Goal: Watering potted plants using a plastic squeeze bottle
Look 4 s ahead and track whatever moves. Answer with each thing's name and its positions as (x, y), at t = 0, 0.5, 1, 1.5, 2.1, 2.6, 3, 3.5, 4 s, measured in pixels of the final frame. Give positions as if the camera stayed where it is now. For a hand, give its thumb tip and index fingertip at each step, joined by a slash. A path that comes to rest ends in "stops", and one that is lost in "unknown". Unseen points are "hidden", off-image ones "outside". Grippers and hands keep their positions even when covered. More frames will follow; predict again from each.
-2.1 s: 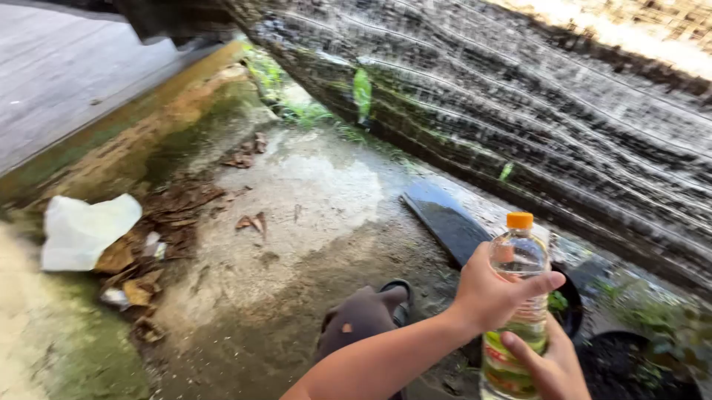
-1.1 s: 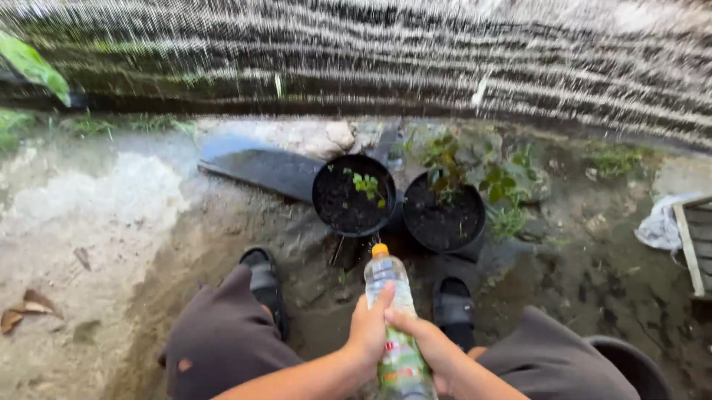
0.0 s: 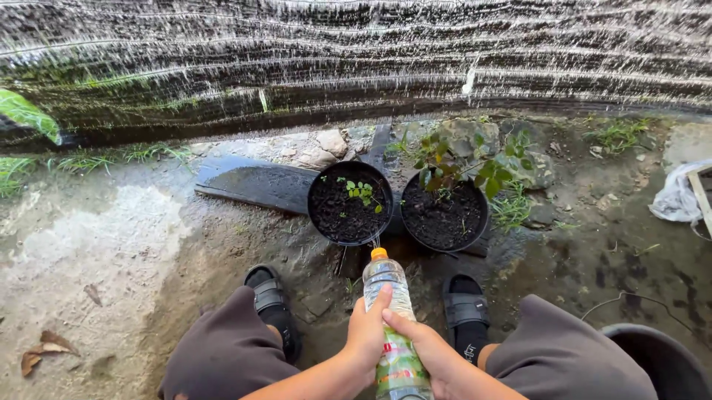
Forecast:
clear plastic bottle with orange cap: (394, 331) (381, 326) (393, 323) (424, 328) (456, 327) (421, 322) (385, 326) (359, 320) (375, 314)
left hand: (387, 288)/(390, 298) (369, 285)/(374, 295) (389, 281)/(389, 289) (440, 284)/(432, 292) (479, 285)/(470, 291) (432, 278)/(428, 286) (381, 284)/(383, 290) (348, 275)/(352, 280) (366, 268)/(367, 275)
right hand: (386, 313)/(372, 321) (373, 313)/(363, 326) (386, 305)/(371, 315) (426, 303)/(405, 303) (464, 300)/(441, 297) (419, 298)/(402, 299) (377, 308)/(364, 314) (348, 302)/(339, 313) (366, 294)/(353, 304)

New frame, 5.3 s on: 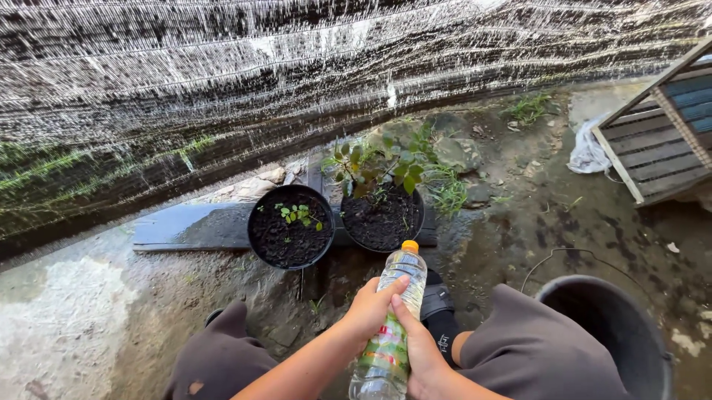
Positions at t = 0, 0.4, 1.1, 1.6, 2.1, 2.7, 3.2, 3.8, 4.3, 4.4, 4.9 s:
clear plastic bottle with orange cap: (393, 324) (376, 319) (335, 343) (320, 311) (318, 299) (347, 294) (363, 304) (381, 324) (402, 322) (400, 323) (365, 324)
left hand: (405, 279)/(404, 287) (384, 280)/(384, 284) (322, 303)/(331, 311) (301, 290)/(305, 298) (300, 282)/(303, 291) (334, 276)/(335, 287) (351, 278)/(352, 285) (380, 282)/(381, 293) (408, 278)/(405, 288) (406, 277)/(404, 290) (359, 280)/(363, 289)
right hand: (394, 295)/(379, 297) (375, 298)/(361, 295) (321, 327)/(311, 337) (321, 302)/(310, 312) (324, 290)/(316, 298) (351, 285)/(340, 289) (363, 296)/(345, 302) (376, 300)/(363, 297) (402, 292)/(384, 292) (400, 293)/(387, 294) (357, 302)/(345, 307)

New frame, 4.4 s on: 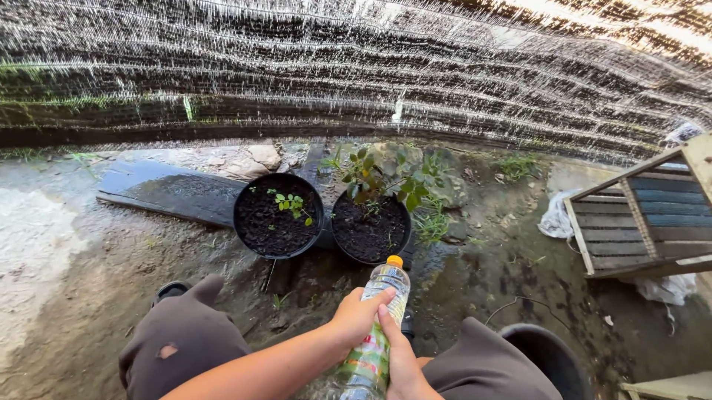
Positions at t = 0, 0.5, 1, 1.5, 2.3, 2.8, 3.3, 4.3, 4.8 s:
clear plastic bottle with orange cap: (374, 334) (341, 328) (303, 333) (283, 326) (315, 330) (338, 332) (360, 338) (366, 337) (324, 340)
left hand: (391, 291)/(384, 303) (347, 283)/(346, 293) (297, 288)/(302, 299) (269, 280)/(274, 288) (310, 282)/(312, 290) (343, 286)/(343, 292) (371, 292)/(368, 297) (377, 290)/(373, 296) (326, 294)/(326, 303)
right hand: (381, 305)/(365, 303) (340, 304)/(324, 307) (294, 309)/(280, 323) (270, 304)/(258, 322) (305, 304)/(288, 313) (338, 303)/(323, 302) (364, 307)/(345, 306) (369, 306)/(351, 305) (321, 315)/(304, 321)

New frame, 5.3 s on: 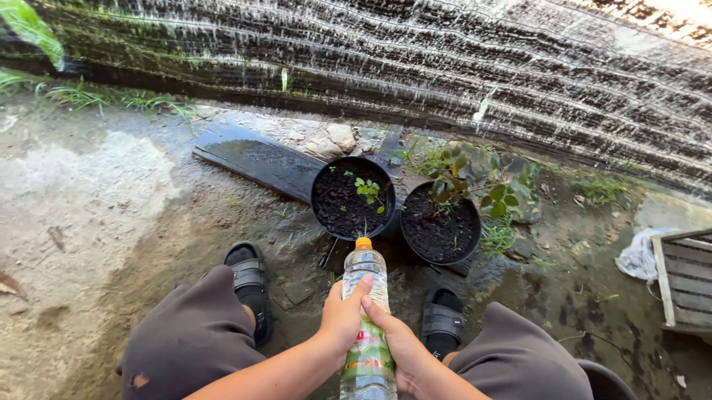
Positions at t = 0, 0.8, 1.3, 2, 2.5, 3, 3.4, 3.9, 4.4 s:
clear plastic bottle with orange cap: (366, 323) (359, 311) (388, 321) (423, 336) (430, 336) (402, 325) (374, 318) (344, 312) (349, 312)
left hand: (368, 279)/(366, 285) (359, 263)/(357, 269) (395, 272)/(390, 280) (449, 295)/(438, 298) (459, 299)/(448, 301) (418, 283)/(412, 289) (377, 274)/(375, 284) (340, 266)/(339, 271) (347, 265)/(347, 272)
right hand: (362, 298)/(346, 307) (355, 283)/(336, 291) (389, 292)/(368, 296) (437, 308)/(415, 299) (449, 309)/(423, 302) (409, 299)/(388, 296) (372, 293)/(352, 299) (337, 286)/(321, 298) (343, 285)/(326, 293)

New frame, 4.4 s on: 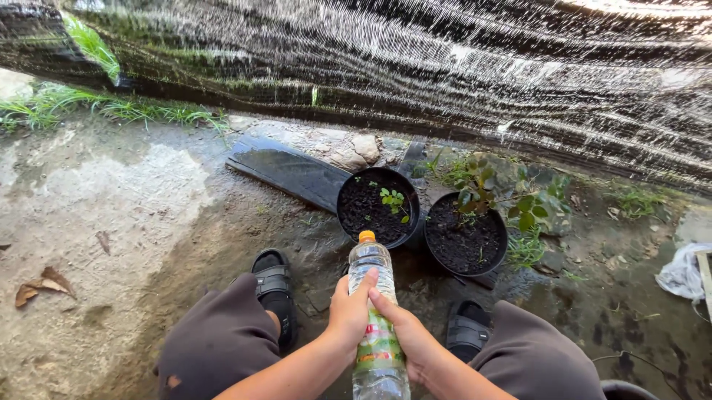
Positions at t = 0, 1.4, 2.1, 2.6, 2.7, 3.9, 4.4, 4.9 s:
clear plastic bottle with orange cap: (375, 319) (429, 343) (449, 342) (445, 339) (443, 336) (406, 265) (399, 257) (409, 288)
left hand: (374, 272)/(373, 280) (452, 304)/(445, 310) (478, 310)/(468, 316) (474, 306)/(463, 311) (471, 305)/(461, 309) (417, 270)/(391, 210) (413, 247)/(392, 217) (424, 262)/(401, 257)
right hand: (369, 291)/(353, 300) (443, 318)/(420, 309) (467, 319)/(443, 310) (462, 316)/(438, 310) (459, 314)/(435, 310) unknown

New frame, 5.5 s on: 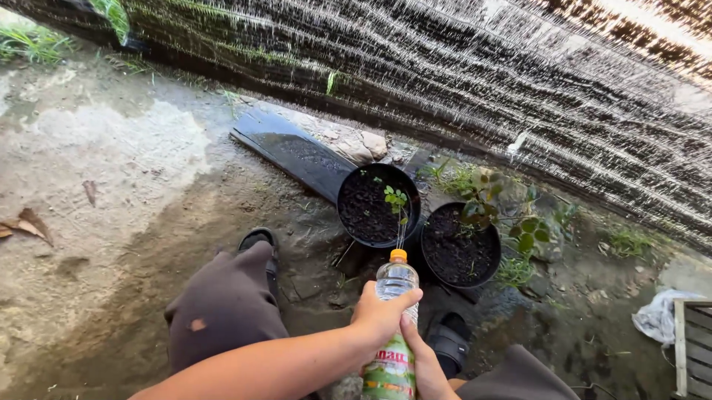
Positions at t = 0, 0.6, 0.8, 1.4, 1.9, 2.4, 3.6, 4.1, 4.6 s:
clear plastic bottle with orange cap: (393, 333) (396, 337) (400, 339) (394, 340) (380, 340) (364, 336) (359, 298) (373, 293) (380, 313)
left hand: (417, 294)/(393, 295) (422, 297)/(398, 299) (425, 299)/(401, 301) (418, 298)/(394, 301) (399, 295)/(377, 301) (378, 289)/(359, 297) (374, 279)/(347, 286) (391, 281)/(362, 285) (397, 291)/(373, 291)
right hand: (402, 316)/(368, 320) (408, 317)/(377, 317) (411, 319)/(376, 324) (403, 318)/(370, 329) (387, 317)/(357, 327) (369, 313)/(342, 328) unknown

